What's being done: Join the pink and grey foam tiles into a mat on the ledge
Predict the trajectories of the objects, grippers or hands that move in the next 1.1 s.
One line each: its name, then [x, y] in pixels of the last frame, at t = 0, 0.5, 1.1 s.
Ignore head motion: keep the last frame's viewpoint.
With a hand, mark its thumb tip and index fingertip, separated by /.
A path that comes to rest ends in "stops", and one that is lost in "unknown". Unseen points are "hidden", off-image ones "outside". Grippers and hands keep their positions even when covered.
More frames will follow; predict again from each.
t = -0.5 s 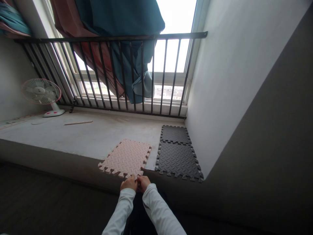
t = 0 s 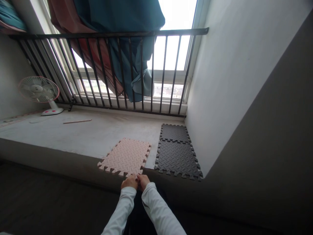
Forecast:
pink foam tile: [125, 157] [125, 156] [123, 148]
left hand: [136, 178]/[135, 178] [139, 174]/[137, 178] [134, 162]/[131, 165]
right hand: [135, 174]/[136, 177] [159, 166]/[160, 161] [183, 164]/[189, 157]

